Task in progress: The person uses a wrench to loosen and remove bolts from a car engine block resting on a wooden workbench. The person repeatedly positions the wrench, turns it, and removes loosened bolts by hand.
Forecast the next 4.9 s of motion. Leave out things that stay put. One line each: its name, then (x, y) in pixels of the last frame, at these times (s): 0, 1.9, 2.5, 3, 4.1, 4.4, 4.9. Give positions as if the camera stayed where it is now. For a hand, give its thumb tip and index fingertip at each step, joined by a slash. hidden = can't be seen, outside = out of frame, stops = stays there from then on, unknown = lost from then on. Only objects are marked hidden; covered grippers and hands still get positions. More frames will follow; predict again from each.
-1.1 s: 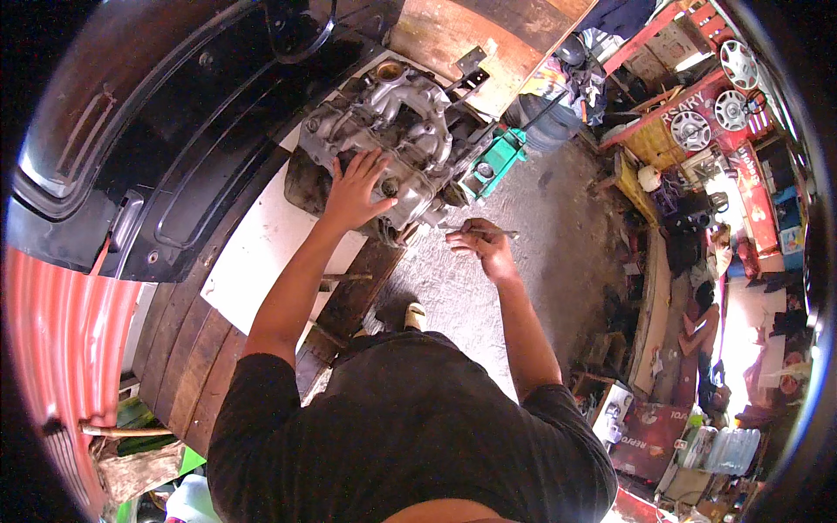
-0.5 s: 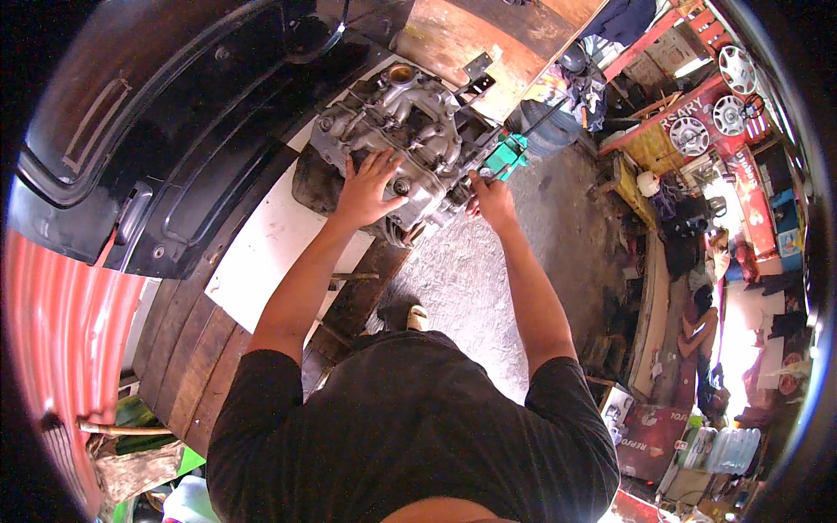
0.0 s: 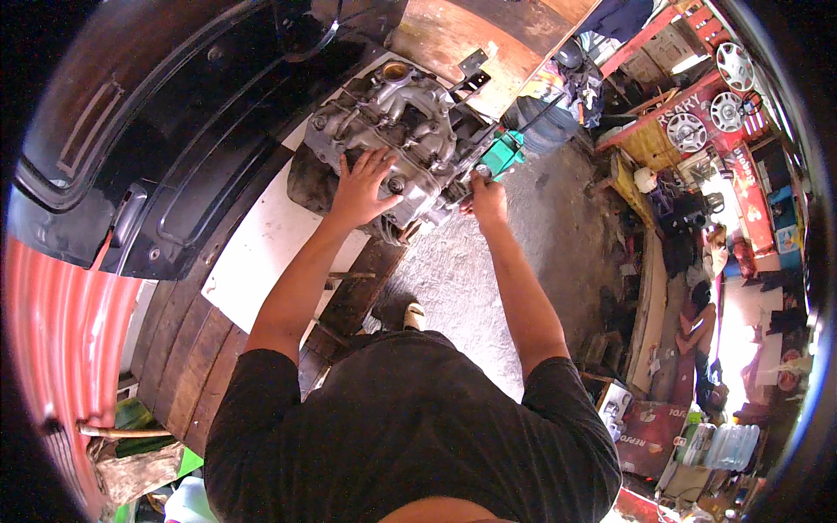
silver metal wrench: (476, 191) (480, 190) (437, 243) (482, 199) (444, 222) (439, 241) (478, 218)
left hand: (398, 198)/(395, 155) (394, 198)/(390, 155) (395, 199)/(391, 156) (402, 198)/(393, 153) (406, 197)/(400, 157) (403, 192)/(395, 162) (403, 176)/(395, 146)
right hand: (474, 173)/(467, 192) (476, 180)/(471, 186) (426, 263)/(431, 256) (480, 193)/(475, 200) (436, 228)/(442, 225) (425, 257)/(431, 251) (476, 213)/(475, 217)

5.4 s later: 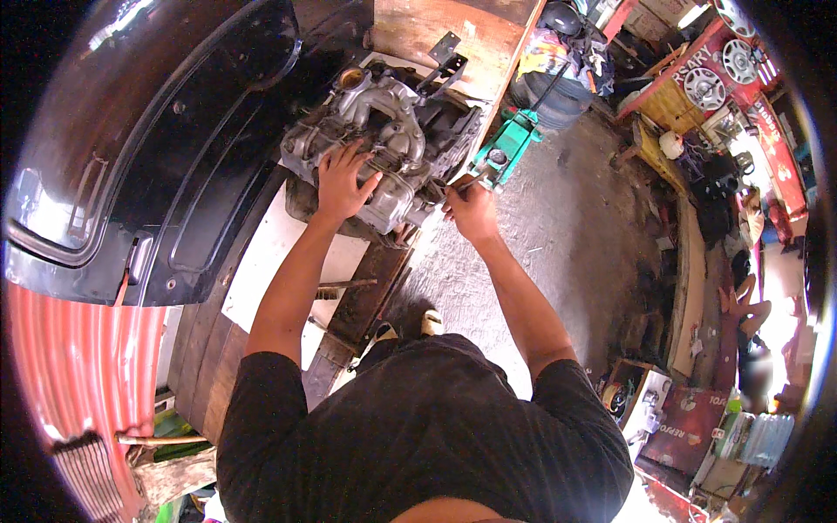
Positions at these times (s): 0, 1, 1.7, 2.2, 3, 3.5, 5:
silver metal wrench: (462, 186) (416, 234) (469, 209) (468, 197) (417, 232) (450, 243) (419, 233)
right hand: (447, 190)/(450, 193) (408, 262)/(407, 248) (468, 204)/(462, 207) (467, 190)/(459, 196) (405, 253)/(412, 245) (449, 255)/(450, 246) (413, 248)/(415, 240)

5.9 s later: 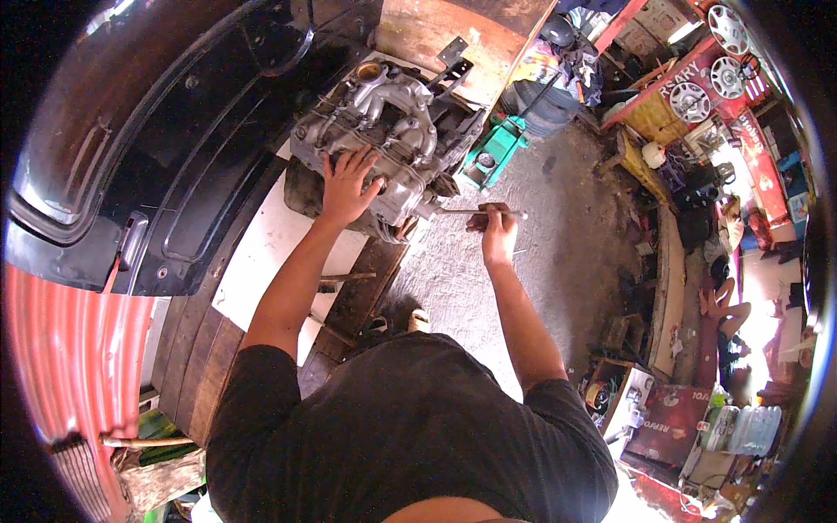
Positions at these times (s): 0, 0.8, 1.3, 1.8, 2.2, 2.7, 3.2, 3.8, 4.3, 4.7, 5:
silver metal wrench: (480, 212) (469, 177) (468, 186) (428, 229) (445, 245) (476, 190) (469, 182) (453, 189) (442, 240) (477, 198) (471, 184)
right hand: (490, 205)/(480, 208) (467, 164)/(463, 172) (469, 174)/(464, 178) (422, 241)/(426, 235) (439, 261)/(442, 254) (484, 178)/(478, 185) (475, 170)/(471, 176) (443, 196)/(447, 194) (434, 260)/(437, 254) (486, 188)/(481, 194) (474, 172)/(470, 180)

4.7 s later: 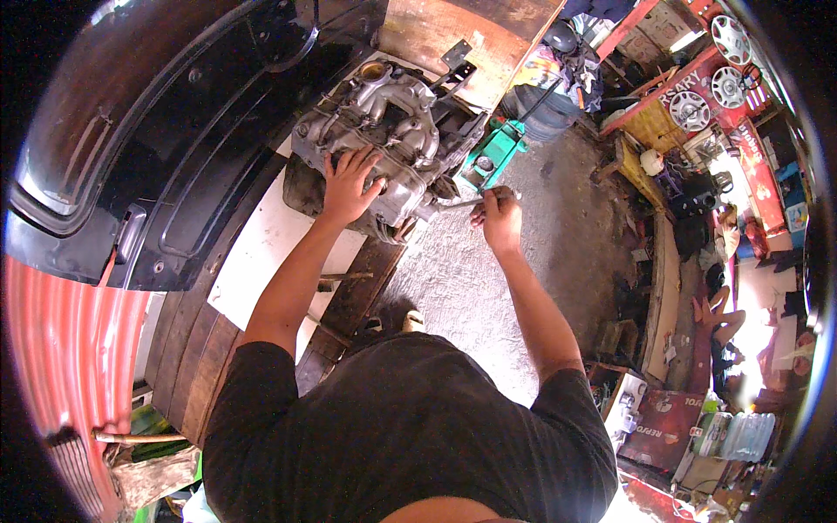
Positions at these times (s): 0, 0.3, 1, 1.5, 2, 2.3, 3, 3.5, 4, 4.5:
silver metal wrench: (477, 201) (471, 188) (474, 186) (467, 184) (431, 248) (475, 230) (470, 190) (459, 179) (462, 178) (466, 186)
right hand: (486, 192)/(481, 197) (475, 175)/(471, 183) (478, 176)/(474, 181) (457, 182)/(458, 186) (422, 268)/(426, 262) (476, 226)/(473, 230) (466, 181)/(463, 188) (456, 170)/(457, 178) (460, 164)/(459, 172) (464, 180)/(461, 184)

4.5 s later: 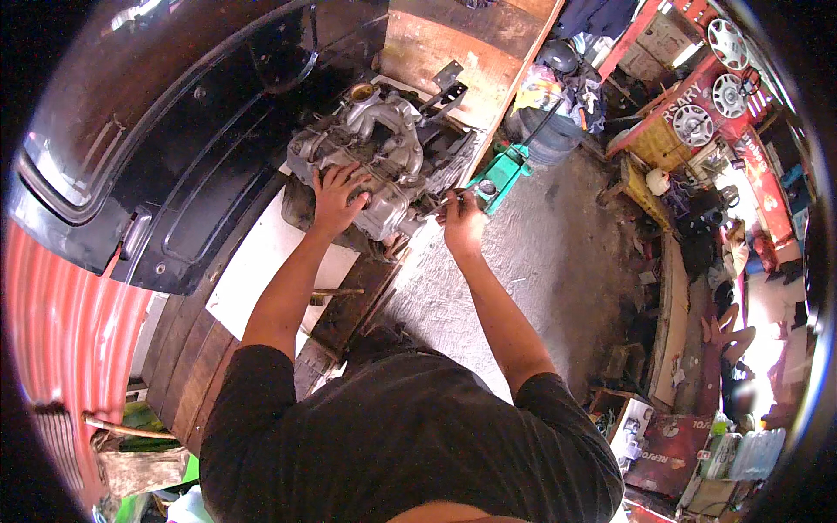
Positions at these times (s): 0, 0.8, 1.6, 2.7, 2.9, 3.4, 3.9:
silver metal wrench: (450, 201) (422, 262) (456, 203) (429, 255) (448, 234) (457, 210) (445, 194)
right hand: (447, 196)/(446, 200) (422, 275)/(420, 270) (458, 190)/(454, 198) (417, 273)/(420, 266) (449, 234)/(450, 234) (461, 198)/(455, 207) (442, 181)/(445, 191)

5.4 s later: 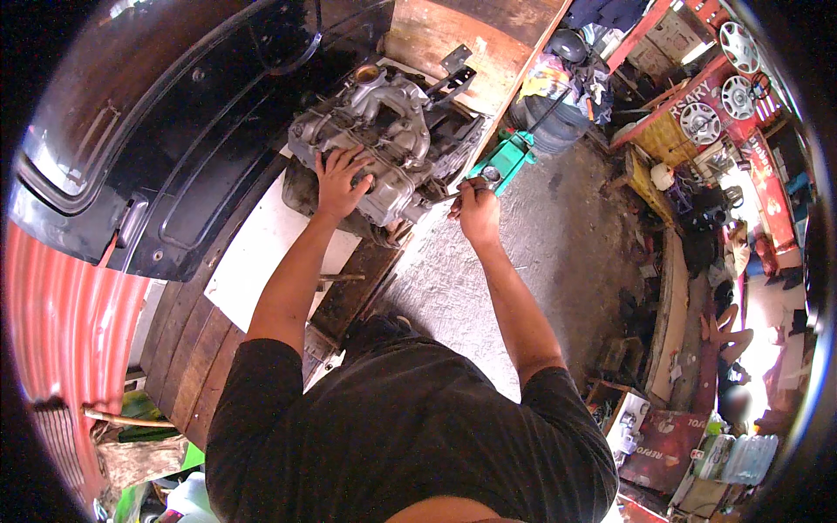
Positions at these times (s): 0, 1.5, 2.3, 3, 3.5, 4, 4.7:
silver metal wrench: (462, 194) (432, 233) (463, 202) (418, 237) (422, 244) (449, 229) (460, 186)
right hand: (464, 183)/(458, 192) (428, 242)/(432, 237) (479, 191)/(469, 199) (409, 257)/(412, 249) (408, 264)/(416, 252) (447, 231)/(452, 227) (453, 178)/(448, 188)

